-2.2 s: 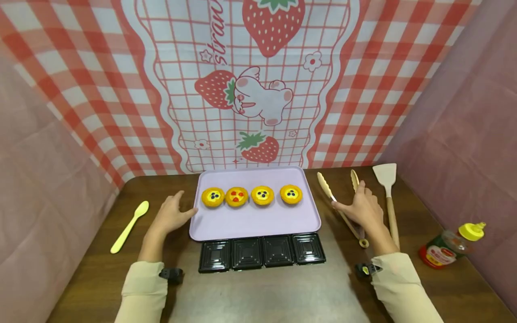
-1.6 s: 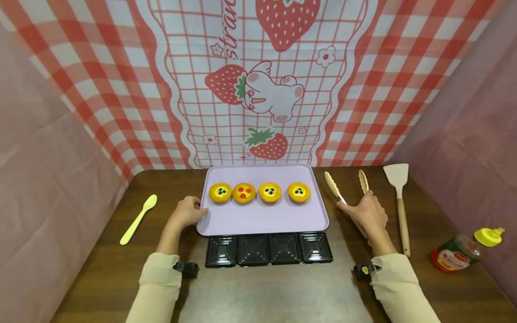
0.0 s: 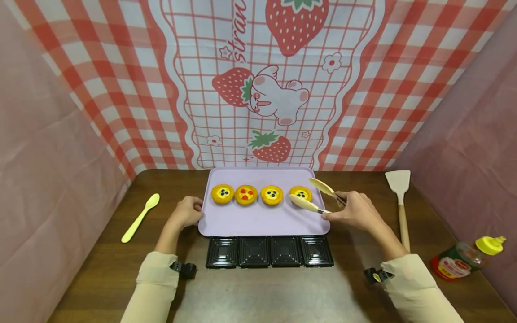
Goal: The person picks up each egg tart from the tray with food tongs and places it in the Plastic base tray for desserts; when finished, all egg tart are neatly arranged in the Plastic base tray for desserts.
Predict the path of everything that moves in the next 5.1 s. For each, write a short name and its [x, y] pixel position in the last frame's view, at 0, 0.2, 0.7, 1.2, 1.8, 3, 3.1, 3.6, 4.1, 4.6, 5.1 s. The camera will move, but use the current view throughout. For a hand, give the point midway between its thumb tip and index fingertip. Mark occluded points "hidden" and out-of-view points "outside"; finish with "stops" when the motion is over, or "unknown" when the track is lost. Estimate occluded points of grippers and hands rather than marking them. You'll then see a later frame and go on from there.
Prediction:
food tongs with cream tips: [328, 203] [325, 205] [325, 207] [328, 205] [352, 219] [352, 261] [352, 260] [352, 262] [353, 260] [346, 234] [310, 201]
egg tart with blueberries: [301, 195] [301, 195] [300, 196] [303, 194] [318, 203] [317, 247] stops
right hand: [328, 210] [324, 210] [323, 209] [326, 208] [349, 220] [350, 261] [350, 261] [351, 262] [352, 259] [347, 234] [311, 201]

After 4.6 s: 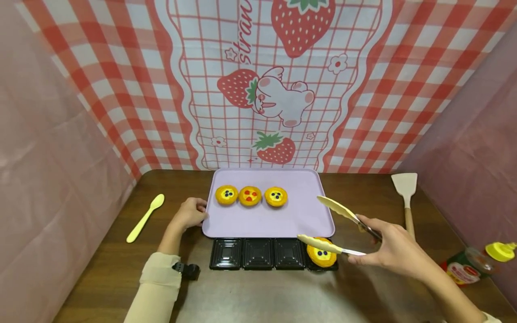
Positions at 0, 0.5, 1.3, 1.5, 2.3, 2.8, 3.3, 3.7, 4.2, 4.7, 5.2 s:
food tongs with cream tips: [351, 237] [315, 203] [301, 203] [301, 203] [304, 197] [316, 208] [331, 232] [335, 245] [325, 255] stops
egg tart with blueberries: [276, 196] [276, 196] [276, 196] [276, 196] [277, 190] [283, 200] [294, 226] [297, 239] [289, 252] stops
right hand: [352, 238] [315, 203] [300, 203] [301, 203] [303, 198] [316, 208] [330, 233] [334, 246] [325, 255] stops

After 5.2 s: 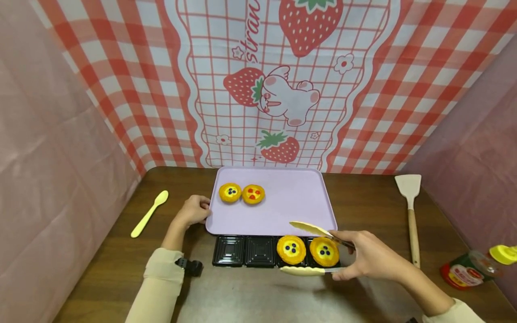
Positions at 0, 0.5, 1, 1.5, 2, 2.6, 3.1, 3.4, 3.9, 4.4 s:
food tongs with cream tips: [330, 255] [333, 243] [317, 209] [287, 188] [274, 195] [275, 197] [275, 197] [278, 194] [289, 192] [298, 208]
egg tart with red fruit: [254, 194] [254, 194] [254, 194] [254, 194] [254, 194] [254, 194] [253, 193] [255, 190] [262, 188] [265, 203]
right hand: [329, 253] [333, 242] [317, 210] [288, 189] [273, 194] [277, 197] [276, 198] [279, 196] [290, 195] [298, 210]

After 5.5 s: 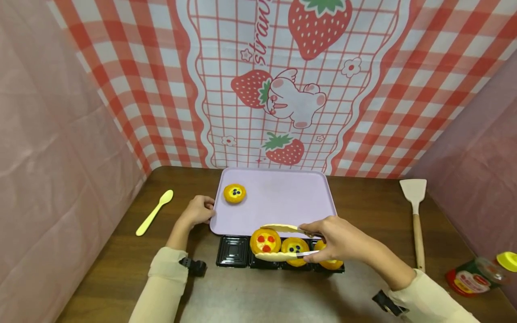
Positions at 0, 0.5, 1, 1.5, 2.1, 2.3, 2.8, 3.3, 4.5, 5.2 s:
food tongs with cream tips: [300, 242] [294, 247] [294, 248] [300, 244] [303, 228] [299, 214] [268, 198] [260, 193] [256, 198] [263, 201]
right hand: [301, 243] [295, 247] [295, 248] [302, 243] [302, 227] [298, 216] [270, 198] [259, 195] [257, 202] [264, 206]

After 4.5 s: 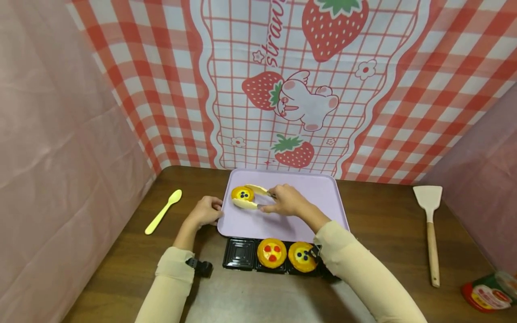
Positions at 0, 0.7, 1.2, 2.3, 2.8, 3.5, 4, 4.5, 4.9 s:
food tongs with cream tips: [264, 200] [272, 204] [283, 217] [271, 246] [271, 246] [271, 246] [302, 217] [360, 213] [379, 213]
egg tart with blueberries: [243, 196] [243, 199] [248, 212] [240, 248] stops
right hand: [265, 204] [273, 209] [283, 219] [271, 247] [271, 248] [273, 244] [302, 219] [359, 222] [376, 217]

